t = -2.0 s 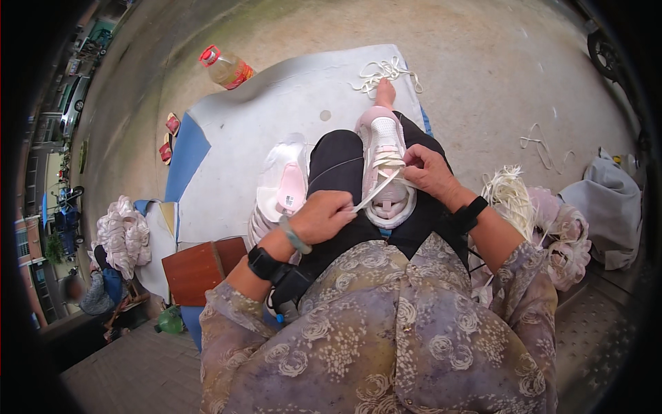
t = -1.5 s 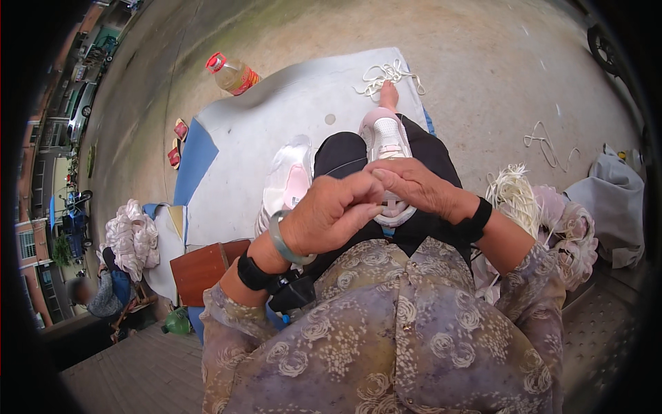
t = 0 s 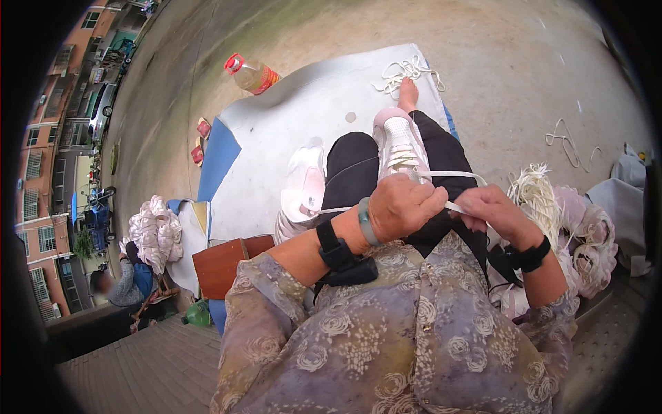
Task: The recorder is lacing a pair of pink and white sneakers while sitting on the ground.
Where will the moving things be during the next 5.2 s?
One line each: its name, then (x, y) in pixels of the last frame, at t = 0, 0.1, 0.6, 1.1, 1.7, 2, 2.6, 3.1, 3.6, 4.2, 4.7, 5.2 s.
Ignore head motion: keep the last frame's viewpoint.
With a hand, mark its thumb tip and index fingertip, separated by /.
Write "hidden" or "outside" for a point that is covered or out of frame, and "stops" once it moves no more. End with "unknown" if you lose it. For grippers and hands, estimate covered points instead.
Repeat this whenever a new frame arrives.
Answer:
white shoelace: (422, 174) (424, 174) (441, 181) (499, 214) (395, 168) (394, 170) (401, 163) (410, 159) stops
left hand: (430, 205)/(438, 198) (434, 208)/(442, 200) (419, 164)/(418, 165) (482, 207)/(456, 216) (151, 127)/(159, 137) (175, 149)/(176, 156) (310, 153)/(315, 153) (394, 185)/(393, 179) (396, 180)/(396, 176) (392, 181)/(393, 173) (397, 178)/(399, 171) (398, 177)/(399, 173)
right hand: (461, 202)/(461, 220) (480, 230)/(484, 240) (525, 240)/(527, 234) (523, 234)/(527, 220) (597, 180)/(590, 165) (593, 184)/(591, 172) (503, 157)/(499, 155) (429, 185)/(431, 183) (427, 183)/(428, 180) (424, 168)/(417, 163) (422, 175)/(417, 164) (422, 174)/(419, 164)

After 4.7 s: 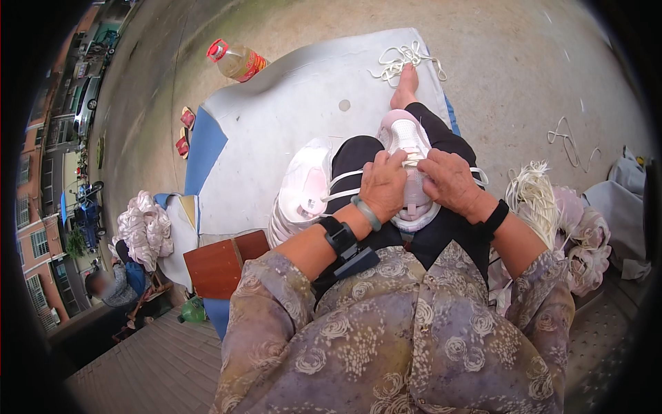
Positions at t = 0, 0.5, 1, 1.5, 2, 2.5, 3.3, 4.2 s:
white shoelace: (412, 159) (412, 161) (412, 160) (411, 157) (425, 165) (404, 164) (427, 170) (417, 171)
left hand: (401, 183)/(403, 175) (402, 183)/(403, 178) (404, 180)/(407, 173) (405, 176)/(409, 171) (408, 182)/(402, 175) (370, 165)/(366, 160) (410, 167)/(409, 160) (514, 260)/(512, 253)
right hand: (428, 182)/(424, 170) (428, 180)/(426, 170) (423, 182)/(422, 172) (418, 169)/(417, 166) (485, 158)/(488, 159) (426, 170)/(432, 164) (575, 171)/(575, 173) (598, 105)/(586, 89)

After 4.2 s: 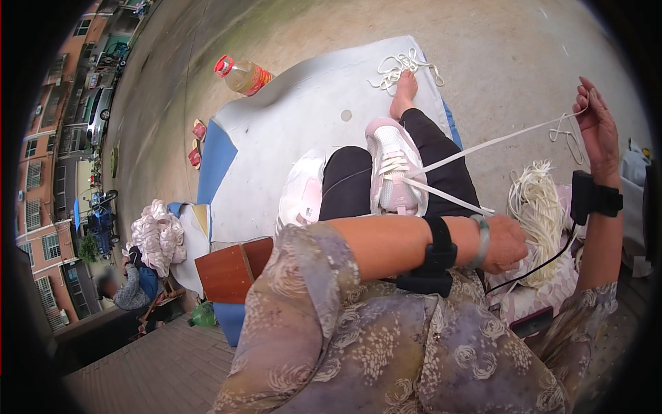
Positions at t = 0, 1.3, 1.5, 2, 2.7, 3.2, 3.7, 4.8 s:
white shoelace: (408, 174) (402, 166) (403, 165) (399, 167) (397, 166) (395, 166) (396, 165) (397, 180)
left hand: (509, 260)/(507, 252) (391, 192)/(393, 184) (390, 192)/(394, 185) (384, 193)/(391, 184) (383, 193)/(391, 181) (379, 195)/(392, 178) (381, 193)/(393, 177) (339, 178)/(338, 179)
right hand: (588, 92)/(576, 77) (420, 191)/(422, 187) (421, 188)/(422, 185) (416, 186)/(414, 183) (412, 183)/(412, 182) (407, 180)/(407, 177) (409, 176)/(408, 173) (424, 185)/(425, 180)

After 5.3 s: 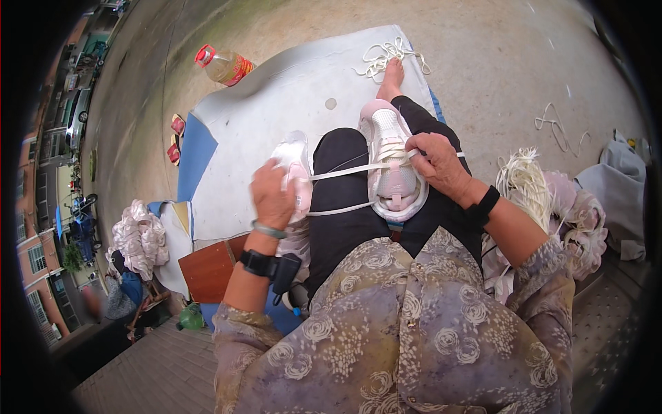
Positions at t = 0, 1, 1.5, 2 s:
left hand: (290, 184)/(285, 173) (295, 205)/(295, 204) (210, 215)/(211, 214) (297, 204)/(300, 215)
right hand: (416, 157)/(411, 148) (439, 166)/(441, 163) (545, 158)/(545, 154) (486, 169)/(489, 173)

